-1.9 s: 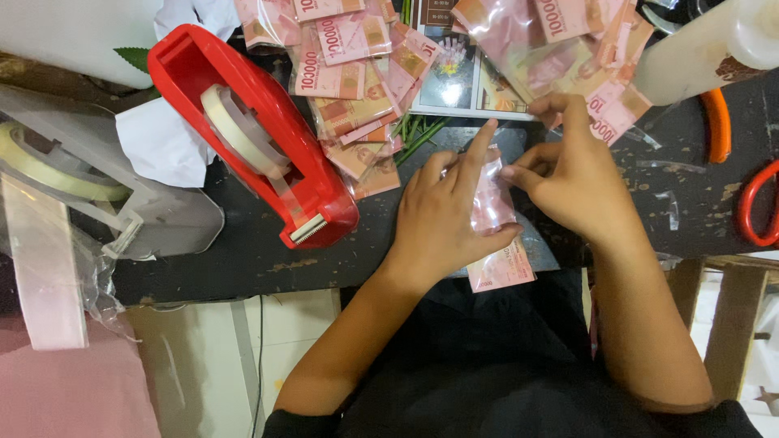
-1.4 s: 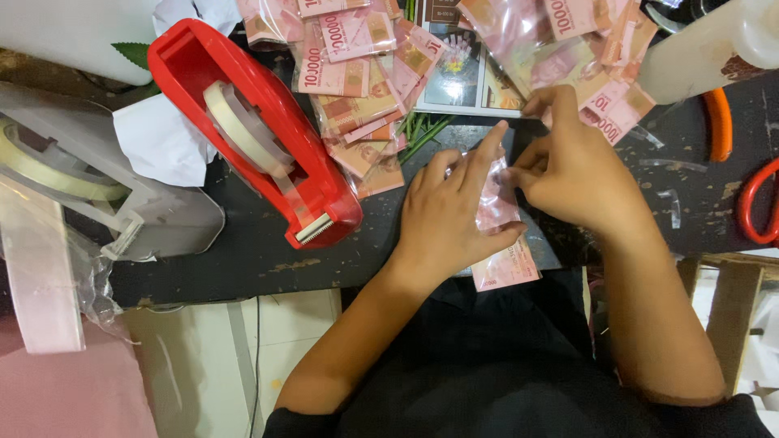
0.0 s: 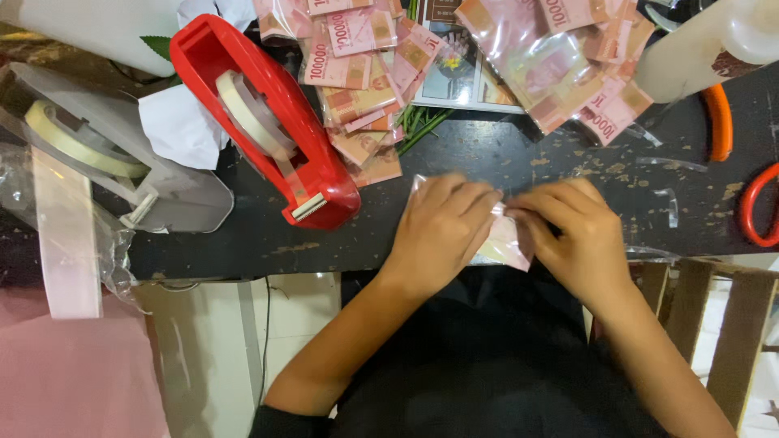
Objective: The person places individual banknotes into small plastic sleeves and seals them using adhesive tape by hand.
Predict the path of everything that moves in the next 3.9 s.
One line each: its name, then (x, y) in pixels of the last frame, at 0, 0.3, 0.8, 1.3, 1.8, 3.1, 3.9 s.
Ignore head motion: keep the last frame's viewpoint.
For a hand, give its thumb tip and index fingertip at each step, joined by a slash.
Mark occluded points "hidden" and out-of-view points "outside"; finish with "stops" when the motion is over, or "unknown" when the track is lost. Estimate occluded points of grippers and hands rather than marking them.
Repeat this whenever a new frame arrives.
pink banknote in clear plastic sleeve: (477, 227) (479, 224) (485, 245) (514, 252) (517, 245) (533, 231) (529, 246)
left hand: (494, 212)/(496, 200) (485, 205)/(496, 201) (453, 244)/(483, 224) (488, 232)/(506, 207) (493, 232)/(504, 199) (519, 245)/(516, 162) (518, 243)/(537, 164)
right hand: (514, 211)/(511, 205) (549, 216)/(529, 208) (520, 243)/(533, 215) (534, 188)/(514, 188) (525, 179)/(508, 181) (319, 225)/(328, 228) (627, 218)/(547, 172)

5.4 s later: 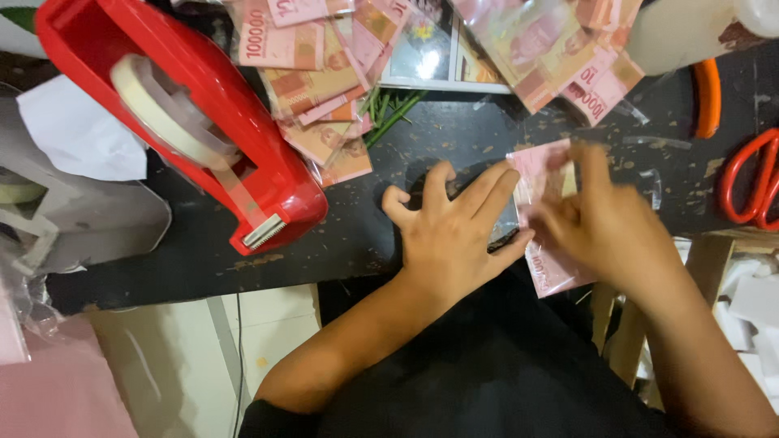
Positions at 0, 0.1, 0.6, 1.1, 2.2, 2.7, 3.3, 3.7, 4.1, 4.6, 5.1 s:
pink banknote in clear plastic sleeve: (550, 217) (549, 215) (605, 191) outside stops
pink banknote in clear plastic sleeve: (312, 88) (312, 88) (312, 88) (312, 88) (474, 245) (486, 202) (512, 185) (516, 215) (463, 199) (456, 211) (445, 218)
left hand: (533, 225)/(511, 168) (544, 239)/(510, 168) (442, 274)/(429, 197) (444, 307)/(453, 316) (443, 236)/(439, 221) (431, 202)/(427, 161) (491, 279)/(494, 249) (528, 338)/(529, 337) (446, 201)/(453, 176) (430, 197)/(436, 186) (440, 197)/(442, 176)
right hand: (529, 210)/(556, 170) (555, 251)/(582, 190) (756, 213)/(704, 227) (320, 111)/(308, 61) (505, 239)/(497, 225) (532, 195)/(517, 184) (574, 175)/(549, 156) (578, 203)/(519, 185) (487, 190)/(473, 175) (517, 196)/(513, 183) (510, 207)/(504, 179)

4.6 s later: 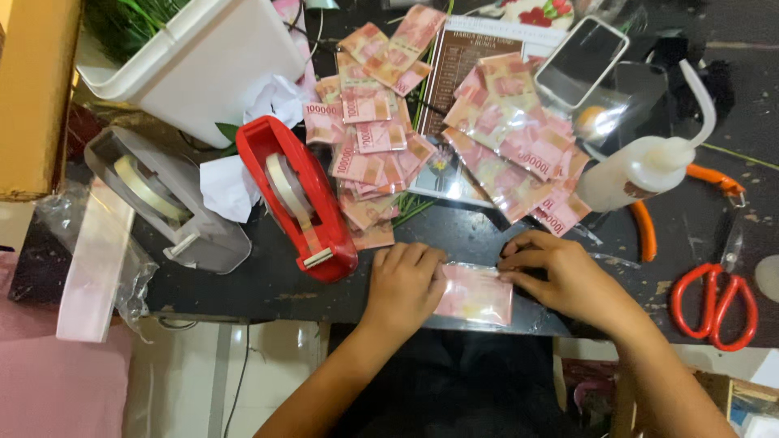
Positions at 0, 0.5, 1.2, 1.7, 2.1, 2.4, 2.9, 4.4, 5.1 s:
pink banknote in clear plastic sleeve: (460, 293) (449, 295) (457, 299) (462, 298) (470, 323) (477, 327) (486, 325) (471, 312) (466, 326)
left hand: (437, 270)/(442, 262) (443, 267)/(447, 253) (441, 273)/(450, 268) (454, 286)/(454, 275) (460, 294)/(460, 284) (464, 289)/(467, 282) (467, 318)/(476, 283) (462, 284)/(465, 271) (455, 287)/(450, 277)
right hand: (502, 278)/(500, 269) (495, 284)/(492, 262) (491, 267)/(480, 263) (485, 261)/(482, 262) (486, 271)/(484, 271) (505, 280)/(483, 268) (504, 290)/(484, 268) (484, 292)/(485, 262) (487, 303)/(485, 269)

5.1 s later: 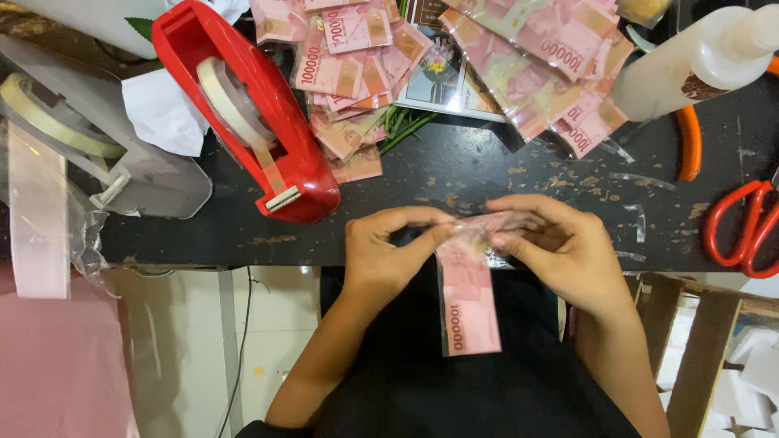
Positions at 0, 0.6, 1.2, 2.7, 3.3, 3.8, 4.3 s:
pink banknote in clear plastic sleeve: (469, 268) (463, 246) (465, 259) (462, 259) (476, 262) (478, 270) (474, 259)
left hand: (456, 227)/(451, 216) (447, 217)/(450, 207) (464, 224)/(466, 200) (454, 225)/(444, 229) (462, 235)/(468, 207) (443, 238)/(457, 228) (445, 221)/(482, 210)
right hand: (493, 244)/(492, 204) (495, 234)/(497, 209) (491, 222)/(494, 207) (496, 203)/(479, 196) (507, 205)/(486, 194) (289, 184)/(295, 176) (297, 232)/(301, 233)

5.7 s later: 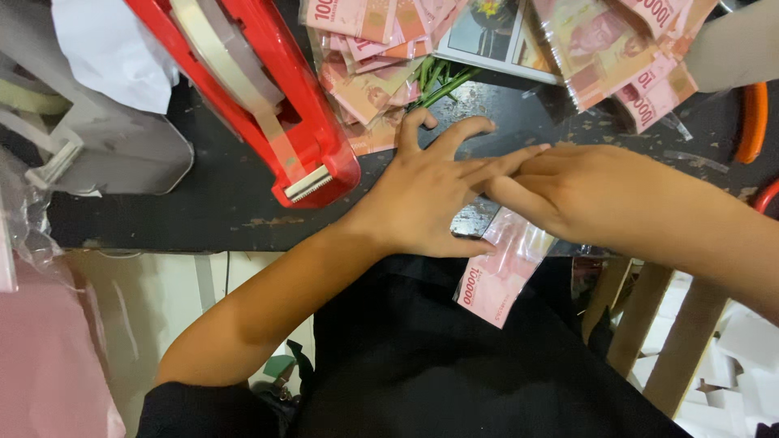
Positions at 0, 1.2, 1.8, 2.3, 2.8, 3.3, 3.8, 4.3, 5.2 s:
pink banknote in clear plastic sleeve: (511, 253) (507, 245) (526, 245) (528, 174) (525, 179) (509, 168) (519, 159) (525, 157) (532, 158)
left hand: (497, 253)/(534, 146) (498, 249)/(547, 150) (517, 257)/(552, 152) (498, 191)/(469, 131) (500, 212)/(505, 203) (505, 208)/(497, 188) (495, 201)/(478, 174) (523, 219)/(506, 198) (524, 224)/(510, 166)
right hand: (565, 208)/(487, 183) (522, 218)/(524, 197) (543, 276)/(507, 248) (491, 275)/(516, 231) (511, 242)/(507, 229) (529, 239)/(519, 232) (281, 131)/(288, 142) (341, 228)/(352, 227) (545, 210)/(539, 156)

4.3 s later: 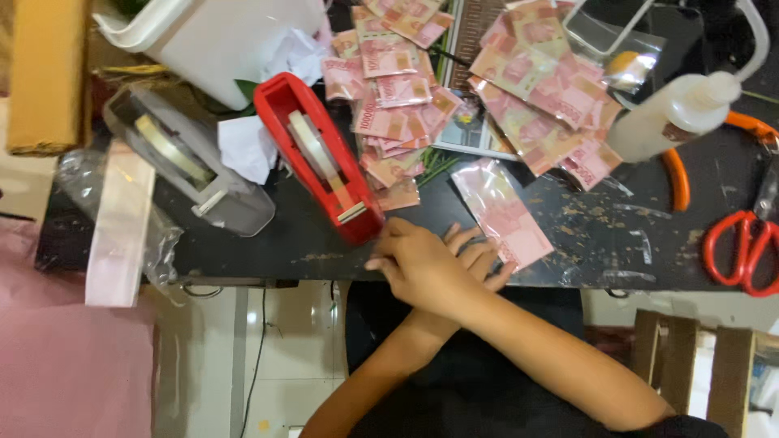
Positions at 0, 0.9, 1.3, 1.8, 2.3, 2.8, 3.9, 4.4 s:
pink banknote in clear plastic sleeve: (502, 215) (497, 208) (493, 204) (495, 206) (489, 228) (533, 77) stops
left hand: (513, 269)/(497, 252) (507, 264)/(486, 217) (510, 263)/(487, 218) (510, 258)/(493, 242) (512, 311)/(490, 235) (437, 305)/(422, 283) (495, 255)/(504, 249) (496, 241)/(497, 242)
right hand: (369, 263)/(376, 264) (522, 254)/(510, 213) (512, 252)/(507, 215) (529, 246)/(515, 220) (533, 308)/(517, 283) (515, 130)/(524, 130) (534, 244)/(529, 231) (532, 236)/(529, 232)

